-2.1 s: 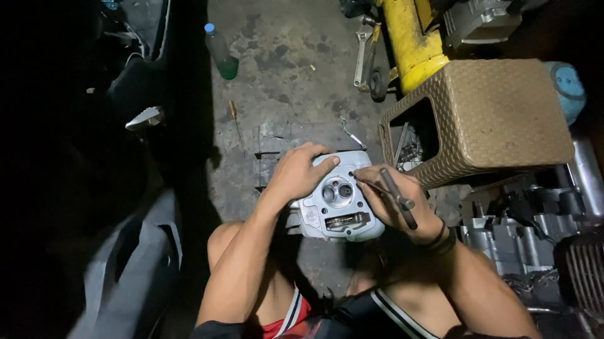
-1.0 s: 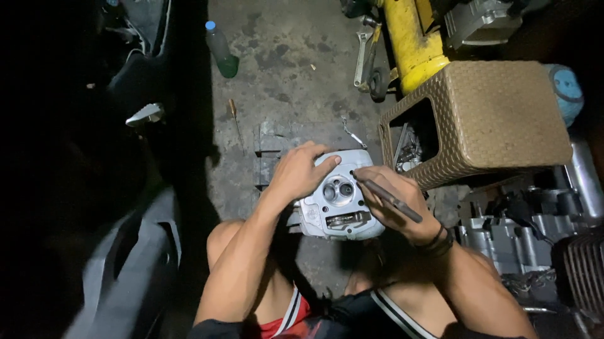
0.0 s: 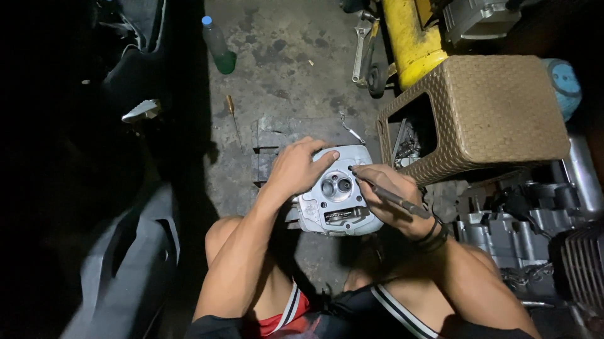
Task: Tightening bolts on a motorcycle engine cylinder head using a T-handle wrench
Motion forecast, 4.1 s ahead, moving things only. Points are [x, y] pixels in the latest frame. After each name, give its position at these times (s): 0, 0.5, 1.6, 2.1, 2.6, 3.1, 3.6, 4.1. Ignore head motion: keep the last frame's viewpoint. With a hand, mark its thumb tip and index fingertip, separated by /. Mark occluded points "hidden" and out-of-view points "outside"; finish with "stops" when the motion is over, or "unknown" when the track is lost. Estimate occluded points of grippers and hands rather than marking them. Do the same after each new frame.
metal T-handle wrench: [387, 192] [386, 193] [390, 189] [392, 179] [395, 177] [407, 161] [402, 164] [404, 165]
right hand: [359, 178]/[353, 175] [360, 176]/[352, 174] [361, 173]/[357, 170] [362, 172]/[357, 168] [362, 172]/[357, 168] [369, 166]/[370, 163] [363, 170]/[364, 166] [361, 167]/[361, 166]

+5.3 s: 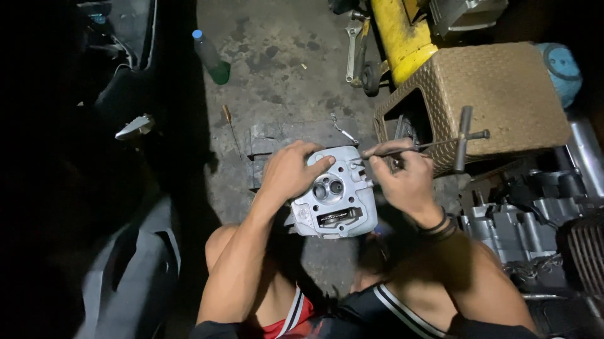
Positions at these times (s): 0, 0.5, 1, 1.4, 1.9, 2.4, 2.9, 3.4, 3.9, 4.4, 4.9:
metal T-handle wrench: [429, 145] [411, 155] [381, 180] [384, 169] [352, 183] [353, 197] [350, 196] [340, 154] [341, 151] [331, 143] [324, 165]
left hand: [329, 160]/[321, 153] [324, 159]/[314, 139] [287, 138]/[290, 130] [288, 145]/[289, 137] [293, 154]/[295, 151] [292, 154]/[294, 155] [293, 157]/[295, 157] [295, 159]/[297, 160] stops
right hand: [369, 158]/[371, 156] [362, 162]/[364, 162] [350, 174]/[345, 171] [351, 172]/[348, 169] [324, 176]/[320, 175] [322, 181]/[316, 182] [322, 182]/[316, 182] [321, 171]/[319, 168] [320, 170]/[320, 169] [318, 168]/[318, 169] [326, 174]/[326, 177]

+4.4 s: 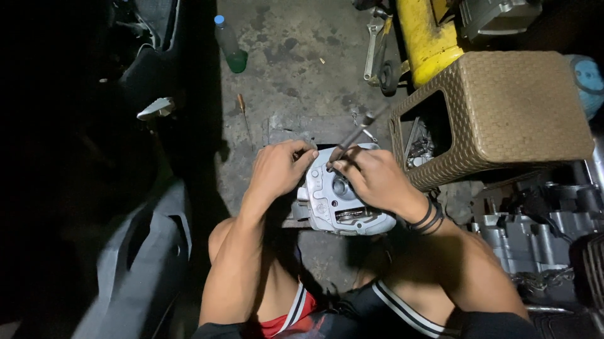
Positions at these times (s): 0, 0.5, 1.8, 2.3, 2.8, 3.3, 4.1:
metal T-handle wrench: [351, 139] [340, 161] [406, 119] [444, 117] [477, 121] [491, 123] [488, 123]
gray scrap of sandpaper: [302, 136] [302, 136] hidden [309, 146] [286, 134] [300, 121] [266, 94]
left hand: [311, 153]/[311, 156] [312, 154]/[312, 156] [331, 158]/[331, 150] [309, 145]/[308, 149] [287, 125]/[278, 127] [287, 121]/[279, 119] [251, 94]/[254, 105]
right hand: [336, 164]/[335, 165] [342, 171]/[342, 174] [362, 145]/[362, 137] [391, 129]/[392, 124] [423, 126]/[425, 121] [436, 126]/[439, 122] [429, 125]/[434, 121]

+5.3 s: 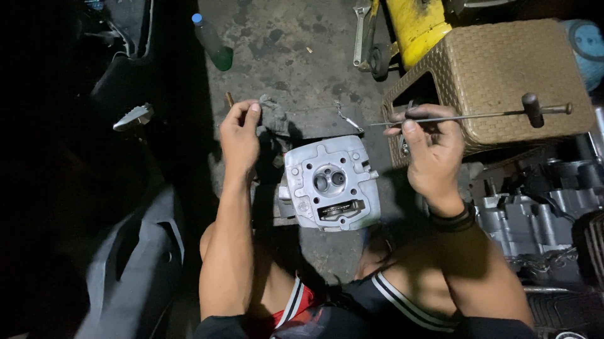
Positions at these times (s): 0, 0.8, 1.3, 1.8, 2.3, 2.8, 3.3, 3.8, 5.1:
metal T-handle wrench: [479, 116] [470, 120] [442, 111] [419, 119] [402, 126] [398, 126] stops
gray scrap of sandpaper: [268, 106] [273, 122] [273, 124] [264, 126] stops
left hand: [258, 107]/[260, 107] [266, 114]/[262, 108] [265, 113]/[262, 108] [293, 130]/[291, 121] [304, 137]/[301, 129] [305, 138]/[302, 130] [307, 140]/[302, 130] stops
right hand: [410, 118]/[412, 114] [403, 125]/[397, 128] [390, 127]/[389, 130] [385, 135]/[392, 143] [374, 143]/[389, 153] [369, 143]/[393, 156] [370, 141]/[390, 153] [374, 142]/[390, 150] [370, 140]/[393, 154]

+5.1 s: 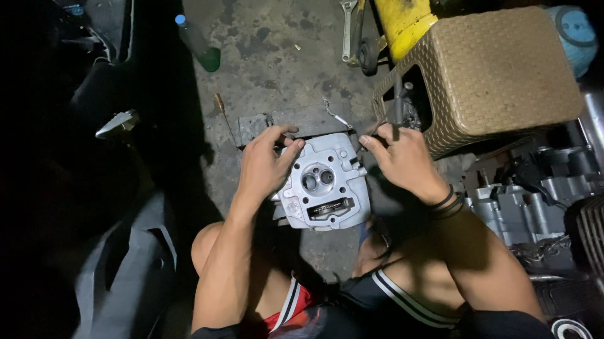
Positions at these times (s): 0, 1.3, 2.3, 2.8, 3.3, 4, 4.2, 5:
metal T-handle wrench: [386, 121] [385, 126] [406, 119] [436, 180] [357, 208] [356, 209] [349, 219] [359, 213]
right hand: [362, 138]/[385, 152] [363, 143]/[383, 155] [378, 136]/[380, 133] [374, 197]/[368, 190] [339, 221]/[344, 217] [333, 226]/[346, 213] [336, 219]/[344, 213] [337, 230]/[349, 216]

